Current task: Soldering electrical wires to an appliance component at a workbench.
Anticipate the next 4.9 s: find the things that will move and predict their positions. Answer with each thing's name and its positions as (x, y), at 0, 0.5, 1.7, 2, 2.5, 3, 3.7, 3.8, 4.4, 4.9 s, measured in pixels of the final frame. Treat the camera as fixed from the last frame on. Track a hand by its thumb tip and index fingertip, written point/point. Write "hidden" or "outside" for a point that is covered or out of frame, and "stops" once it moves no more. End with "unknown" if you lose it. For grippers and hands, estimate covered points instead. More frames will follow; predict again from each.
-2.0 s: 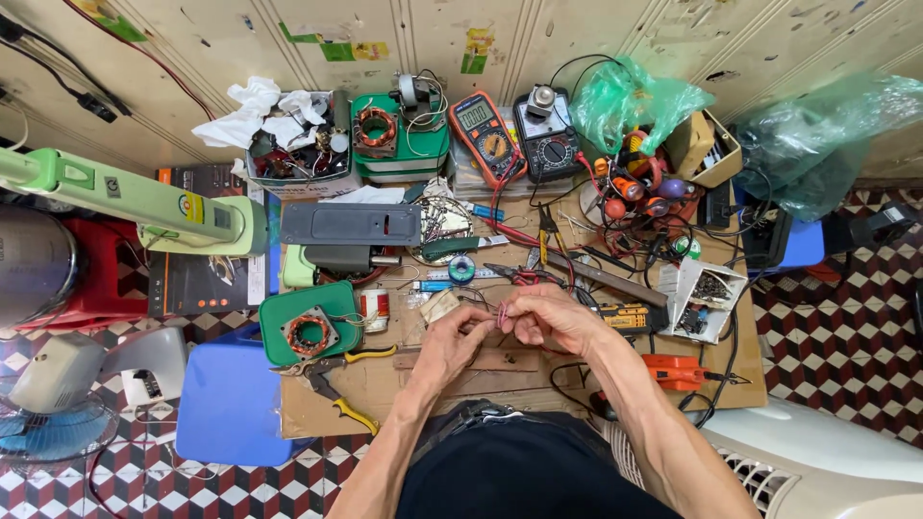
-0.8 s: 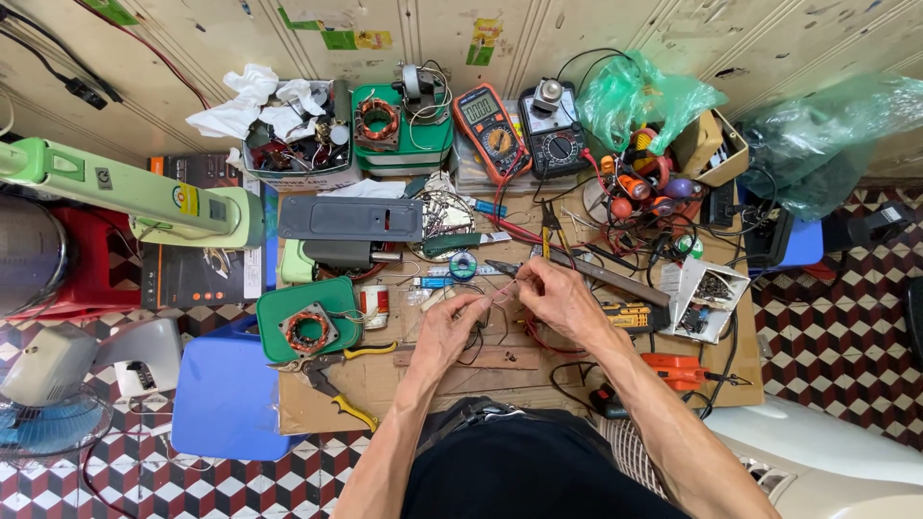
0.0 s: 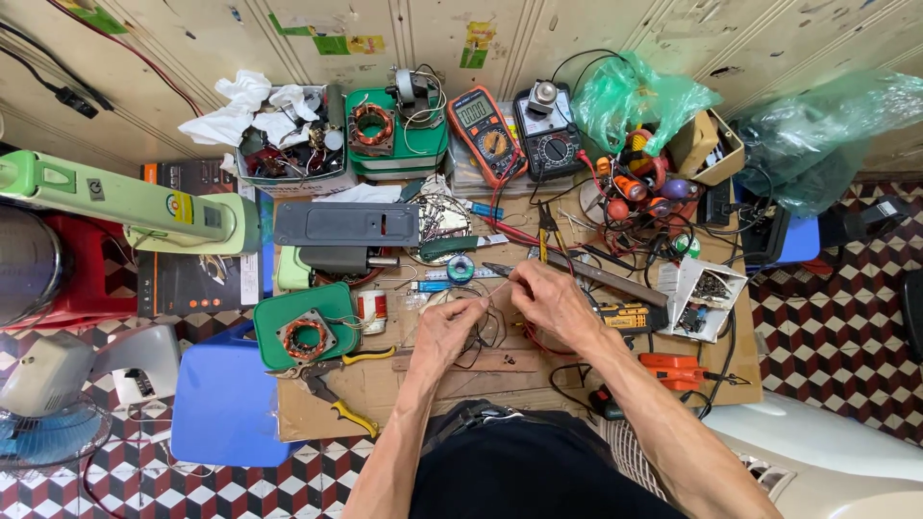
small transformer with thin lead wires: (476, 314) (481, 319) (461, 301) (462, 304) (464, 319) (463, 329) (458, 330) (458, 333) (454, 341) (447, 326)
small yellow-handled wire cutters: (547, 231) (547, 231) (544, 218) (542, 221) (599, 302) (535, 276) (519, 269) (499, 279) (478, 299) (551, 278)
left hand: (484, 305)/(482, 304) (478, 305)/(477, 298) (447, 288)/(449, 285) (446, 290)/(445, 285) (452, 299)/(452, 292) (452, 311)/(453, 301) (446, 319)/(449, 310) (448, 320)/(449, 310) (453, 298)/(441, 268) (437, 288)/(443, 284)
right hand: (516, 288)/(519, 279) (531, 280)/(534, 271) (542, 230)/(552, 231) (553, 234)/(551, 218) (616, 278)/(543, 293) (529, 275)/(505, 269) (496, 245)/(505, 266) (476, 265)/(470, 267) (458, 303)/(459, 312) (526, 298)/(510, 294)

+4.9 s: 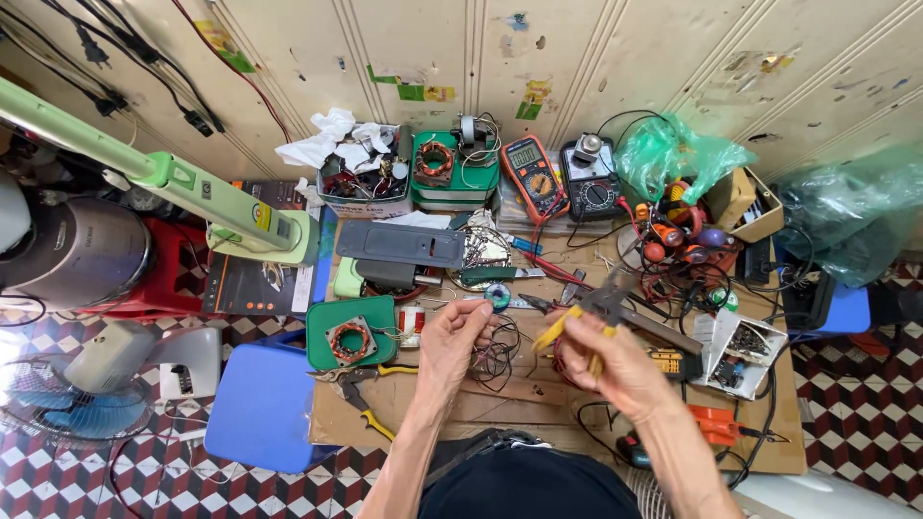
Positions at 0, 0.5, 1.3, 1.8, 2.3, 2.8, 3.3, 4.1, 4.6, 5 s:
small transformer with thin lead wires: (490, 346) (506, 357) (502, 361) (499, 363) (500, 365) (498, 366) (502, 366) (507, 360) (503, 350) (508, 356)
small yellow-handled wire cutters: (596, 313) (534, 335) (527, 342) (526, 343) (527, 344) (527, 344) (532, 347) (540, 345) (623, 302) (588, 297)
left hand: (486, 308)/(491, 307) (507, 321)/(506, 317) (499, 327)/(500, 318) (497, 327)/(499, 319) (497, 329)/(496, 321) (496, 330)/(495, 325) (502, 329)/(497, 323) (506, 328)/(508, 328) (496, 339)/(506, 339) (502, 333)/(515, 334)
right hand: (570, 328)/(554, 324) (528, 344)/(536, 320) (519, 354)/(531, 322) (517, 354)/(530, 323) (519, 353)/(531, 326) (517, 353)/(530, 332) (519, 350)/(534, 342) (532, 352)/(538, 333) (608, 304)/(611, 327) (547, 314)/(536, 304)

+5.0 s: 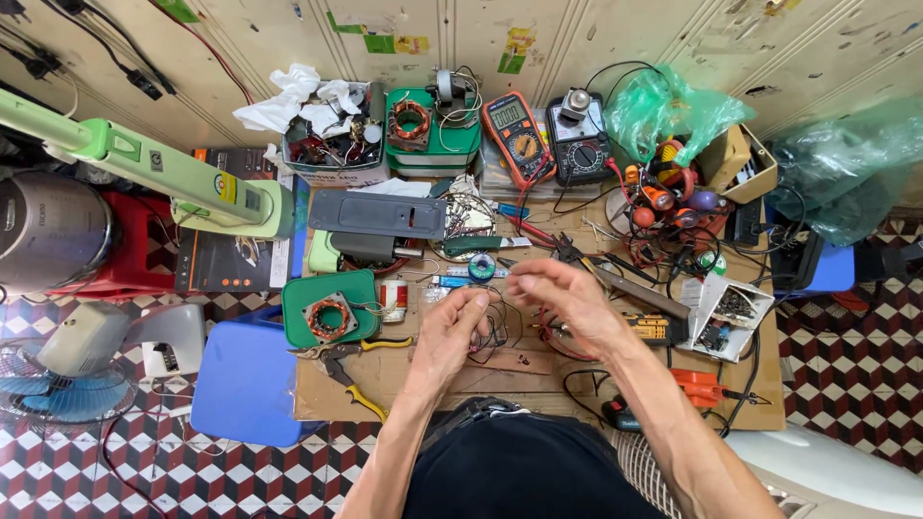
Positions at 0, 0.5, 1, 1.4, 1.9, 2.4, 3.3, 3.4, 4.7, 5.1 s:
small transformer with thin lead wires: (490, 323) (495, 326) (512, 332) (459, 304) (515, 330) (468, 317) (465, 307) (466, 307) (510, 324) (513, 327)
left hand: (484, 300)/(497, 300) (502, 298)/(511, 304) (530, 306)/(518, 307) (534, 306)/(518, 304) (527, 301)/(516, 301) (417, 276)/(427, 281) (492, 338)/(490, 328) (492, 336)/(490, 327) (514, 288)/(520, 300) (521, 297)/(530, 301)
right hand: (530, 278)/(519, 268) (517, 285)/(508, 281) (534, 293)/(529, 293) (539, 290)/(536, 288) (559, 302)/(547, 294) (516, 307)/(504, 308) (531, 277)/(530, 268) (527, 279)/(526, 264) (528, 281)/(517, 275) (604, 240)/(596, 242)

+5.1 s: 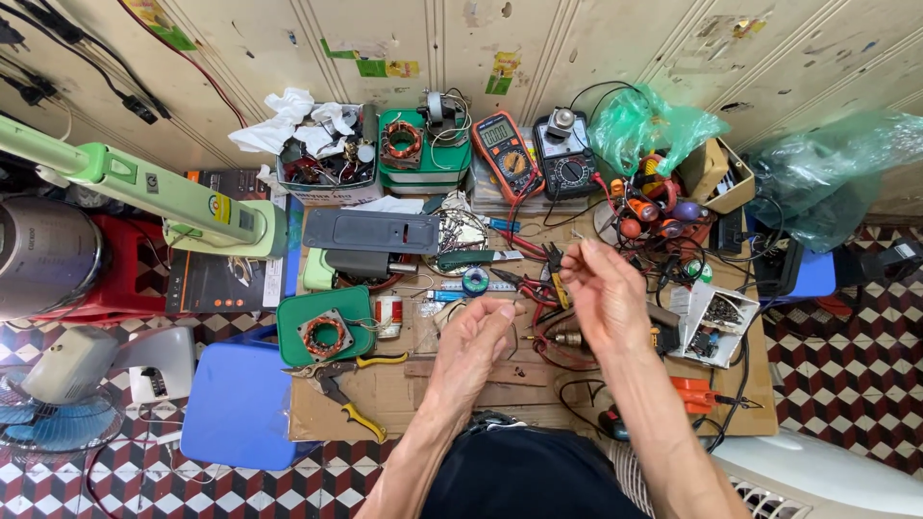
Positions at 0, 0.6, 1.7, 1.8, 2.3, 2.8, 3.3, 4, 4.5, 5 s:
small transformer with thin lead wires: (502, 334) (487, 345) (503, 339) (507, 340) (457, 311) (495, 339) (502, 341) stops
left hand: (509, 305)/(518, 309) (500, 310)/(507, 319) (501, 318)/(502, 320) (505, 320)/(502, 313) (513, 322)/(504, 314) (505, 309)/(512, 315) (508, 312)/(510, 319) (517, 321)/(504, 319) (518, 321)/(510, 315) (517, 321)/(518, 311)
right hand: (587, 248)/(579, 251) (531, 319)/(521, 294) (558, 303)/(546, 274) (543, 316)/(528, 277) (533, 315)/(525, 291) (548, 290)/(538, 277) (532, 313)/(530, 300) (539, 309)/(540, 312) (555, 295)/(547, 310) (539, 325)/(536, 301)

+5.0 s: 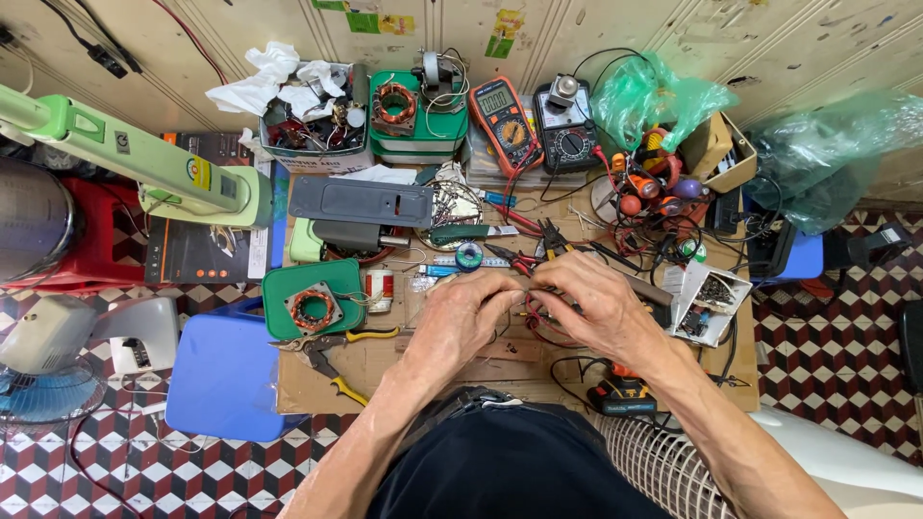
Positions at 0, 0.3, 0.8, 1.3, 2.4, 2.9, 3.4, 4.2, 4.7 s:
small transformer with thin lead wires: (502, 321) (502, 323) (501, 317) (501, 318) (497, 287) (488, 270) (472, 282) (492, 303) (491, 304)
small yellow-handled wire cutters: (554, 242) (554, 242) (554, 242) (554, 242) (554, 242) (555, 225) (574, 214) (526, 275) (521, 276)
left hand: (517, 296)/(518, 286) (519, 300)/(513, 296) (514, 296)/(511, 286) (513, 293)/(510, 283) (483, 275)/(481, 264) (464, 242)/(470, 233) (470, 243)/(472, 234) (495, 260)/(495, 255) (494, 265)/(490, 258)
right hand: (539, 300)/(537, 276) (539, 298)/(540, 283) (560, 268)/(543, 279) (538, 294)/(539, 275) (577, 267)/(571, 273) (541, 239)/(564, 229) (563, 238)/(584, 219) (520, 297)/(507, 301) (517, 304)/(512, 267)

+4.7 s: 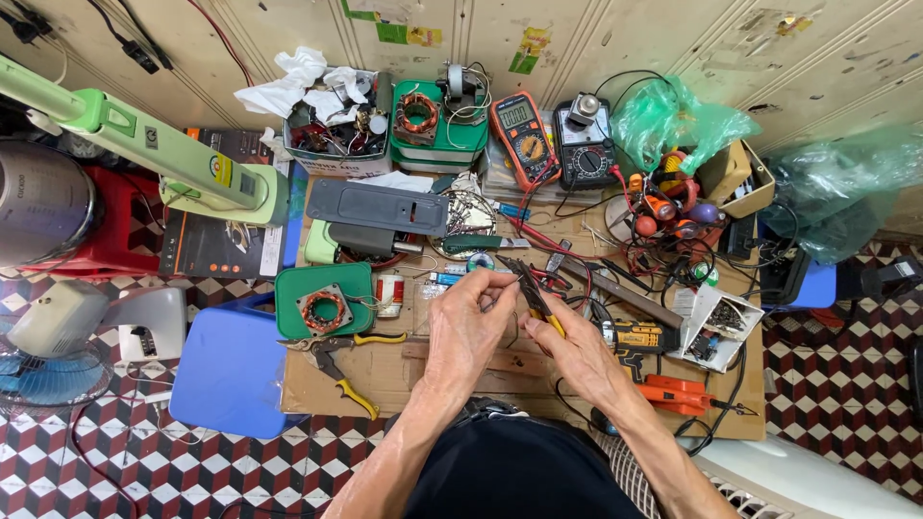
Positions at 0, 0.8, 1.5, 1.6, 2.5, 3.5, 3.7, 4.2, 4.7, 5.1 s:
small transformer with thin lead wires: (506, 326) (506, 327) (507, 325) (508, 325) (513, 332) (482, 318) (472, 313) (458, 288) (454, 295) (480, 327)
small yellow-handled wire cutters: (538, 300) (536, 299) (538, 301) (539, 301) (550, 232) stops
green-handled utility knife: (480, 242) (480, 242) (480, 242) (480, 242) (480, 242) (480, 242) (480, 242) (470, 245) (506, 249) (541, 411)
left hand: (512, 288)/(508, 279) (512, 287)/(511, 284) (512, 287)/(511, 288) (513, 288)/(512, 289) (521, 301)/(524, 295) (526, 380)/(517, 373) (512, 370)/(503, 366) (425, 280)/(435, 283) (432, 277)/(439, 275) (491, 325)/(491, 318)
right hand: (532, 326)/(528, 288) (530, 322)/(532, 283) (531, 319)/(534, 283) (531, 318)/(533, 284) (543, 298)/(525, 281) (538, 362)/(529, 366) (528, 352)/(518, 356) (491, 241)/(488, 248) (536, 247)/(538, 251) (560, 364)/(531, 348)

